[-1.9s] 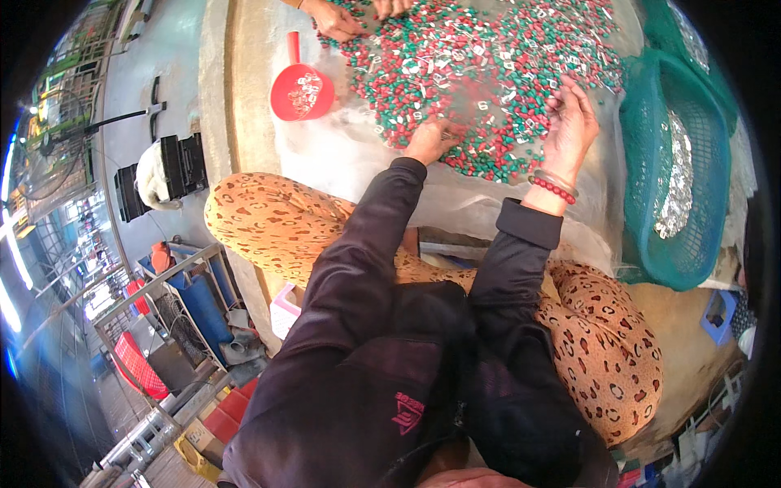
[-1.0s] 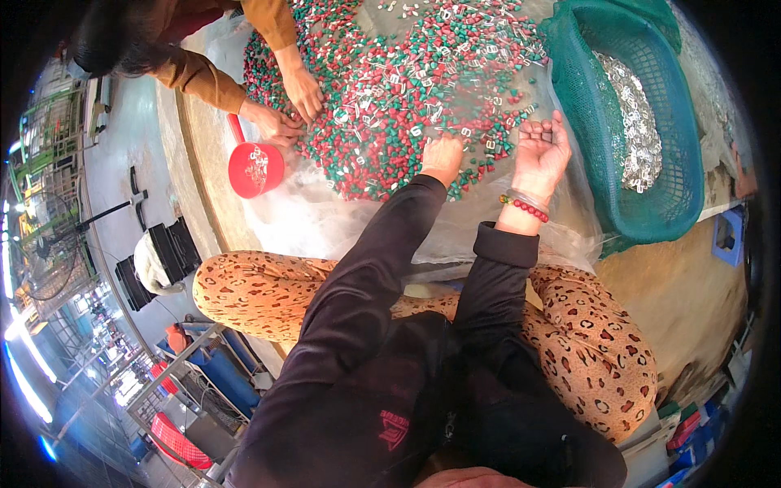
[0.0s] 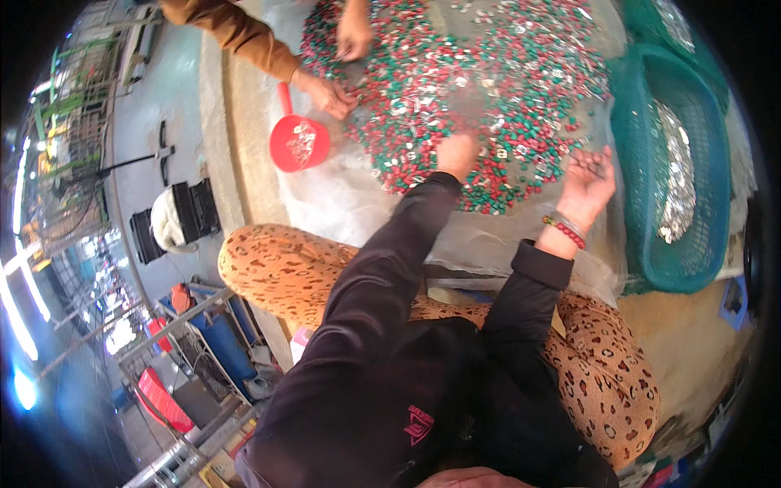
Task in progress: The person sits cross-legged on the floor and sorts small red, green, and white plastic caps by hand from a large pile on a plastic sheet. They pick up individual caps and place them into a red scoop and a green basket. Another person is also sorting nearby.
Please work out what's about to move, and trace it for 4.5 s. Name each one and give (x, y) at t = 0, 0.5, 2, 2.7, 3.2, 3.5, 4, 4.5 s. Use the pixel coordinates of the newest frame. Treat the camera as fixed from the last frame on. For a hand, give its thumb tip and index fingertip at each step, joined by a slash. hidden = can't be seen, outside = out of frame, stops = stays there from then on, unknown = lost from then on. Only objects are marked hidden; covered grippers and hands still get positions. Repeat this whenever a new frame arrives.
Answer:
left hand: (480, 149)/(472, 141) (415, 117)/(406, 111) (451, 105)/(440, 100) (377, 98)/(372, 97) (401, 159)/(396, 161) (370, 138)/(362, 136) (373, 95)/(368, 92) (430, 171)/(412, 172)
right hand: (604, 154)/(606, 146) (597, 143)/(598, 133) (596, 150)/(597, 143) (581, 130)/(583, 124) (578, 130)/(580, 125) (583, 137)/(585, 127) stops

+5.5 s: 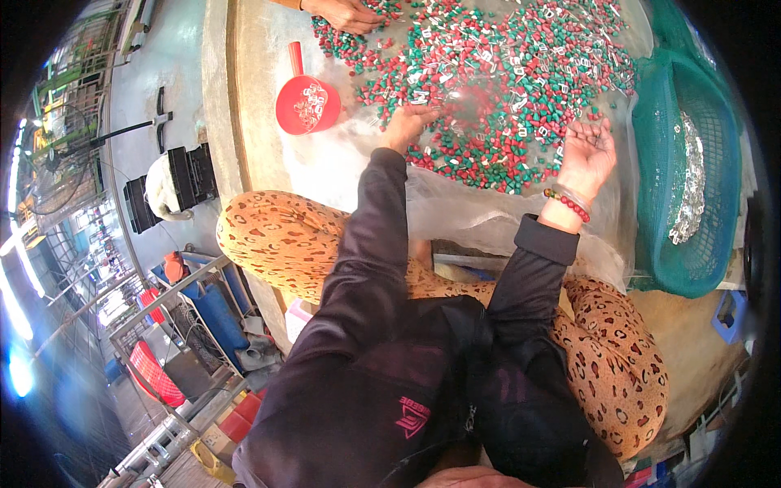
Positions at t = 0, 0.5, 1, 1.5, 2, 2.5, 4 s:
left hand: (436, 115)/(435, 114) (442, 134)/(435, 131) (275, 82)/(283, 83) (389, 92)/(379, 88) (372, 90)/(375, 86) (370, 90)/(376, 89) (383, 102)/(381, 98)

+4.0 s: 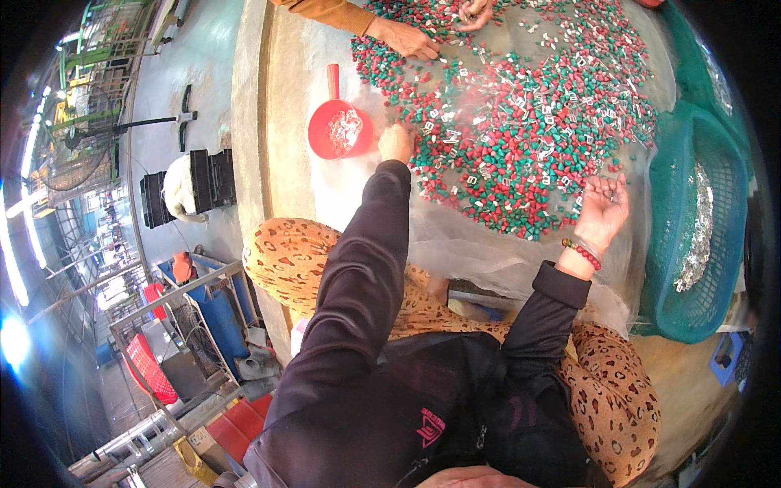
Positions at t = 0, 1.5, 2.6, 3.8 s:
left hand: (414, 134)/(412, 130) (443, 138)/(437, 140) (451, 133)/(445, 129) (385, 136)/(390, 137)

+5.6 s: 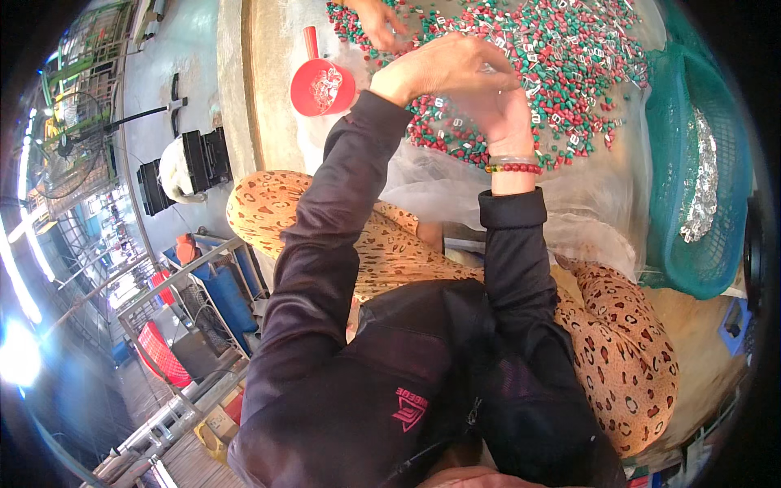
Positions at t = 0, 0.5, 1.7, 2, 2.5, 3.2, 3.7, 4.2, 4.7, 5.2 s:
handful of small silver metal pieces: (487, 68) (585, 120) (588, 136) (588, 119) (598, 118) (586, 134) (589, 126) (591, 132) (531, 108) (563, 140)
left hand: (498, 69)/(502, 64) (414, 89)/(417, 85) (440, 67)/(442, 53) (441, 69)/(440, 57) (429, 54)/(430, 48) (413, 24)/(421, 34) (432, 69)/(425, 72) (422, 80)/(413, 81) (456, 54)/(452, 63) (467, 43)/(468, 35)
right hand: (502, 60)/(472, 54) (586, 101)/(582, 89) (608, 104)/(603, 75) (598, 106)/(598, 80) (613, 105)/(610, 79) (608, 110)/(605, 112) (609, 106)/(601, 117) (606, 115)/(601, 123) (541, 90)/(529, 78) (583, 105)/(573, 122)

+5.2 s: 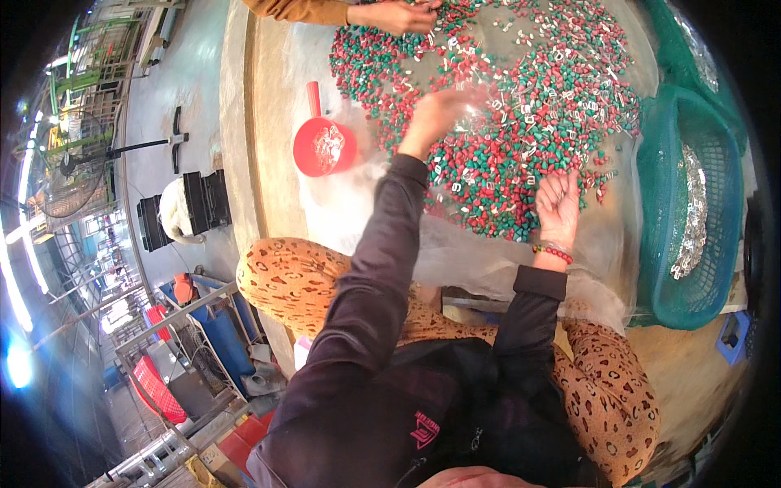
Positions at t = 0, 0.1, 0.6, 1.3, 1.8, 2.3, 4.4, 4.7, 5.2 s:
handful of small silver metal pieces: (556, 205) (564, 208) (559, 167) (555, 153) (547, 132) hidden (623, 95) hidden hidden
left hand: (466, 111)/(468, 101) (429, 108)/(433, 101) (458, 130)/(441, 107) (486, 207)/(501, 178) (515, 206)/(530, 184) (521, 174)/(520, 166) (540, 126)/(546, 121) (557, 123)/(560, 118) (372, 100)/(385, 74)
right hand: (576, 169)/(566, 187) (587, 175)/(575, 195) (573, 144)/(566, 151) (578, 114)/(582, 137) (555, 72)/(540, 87) unknown

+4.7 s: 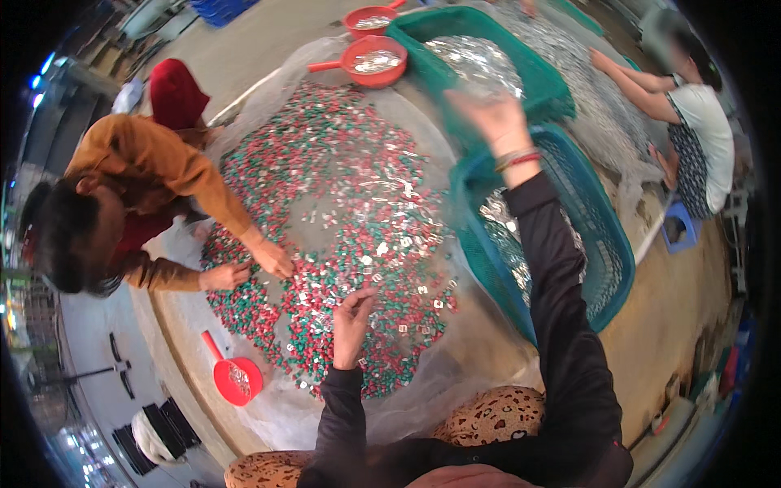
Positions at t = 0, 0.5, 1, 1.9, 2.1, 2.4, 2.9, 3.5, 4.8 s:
left hand: (371, 300)/(374, 291) (244, 355)/(243, 330) (295, 396)/(292, 388) (362, 363)/(358, 353) (334, 353)/(331, 346) (320, 348)/(318, 342) (291, 357)/(286, 347) (339, 328)/(338, 328) (332, 323)/(324, 321)
right hand: (489, 88)/(460, 91) (305, 247)/(287, 218) (355, 360)/(329, 362) (361, 335)/(343, 336) (363, 345)/(347, 345) (368, 329)/(359, 328) (361, 315)/(360, 311) (374, 317)/(371, 318) (372, 311)/(359, 311)

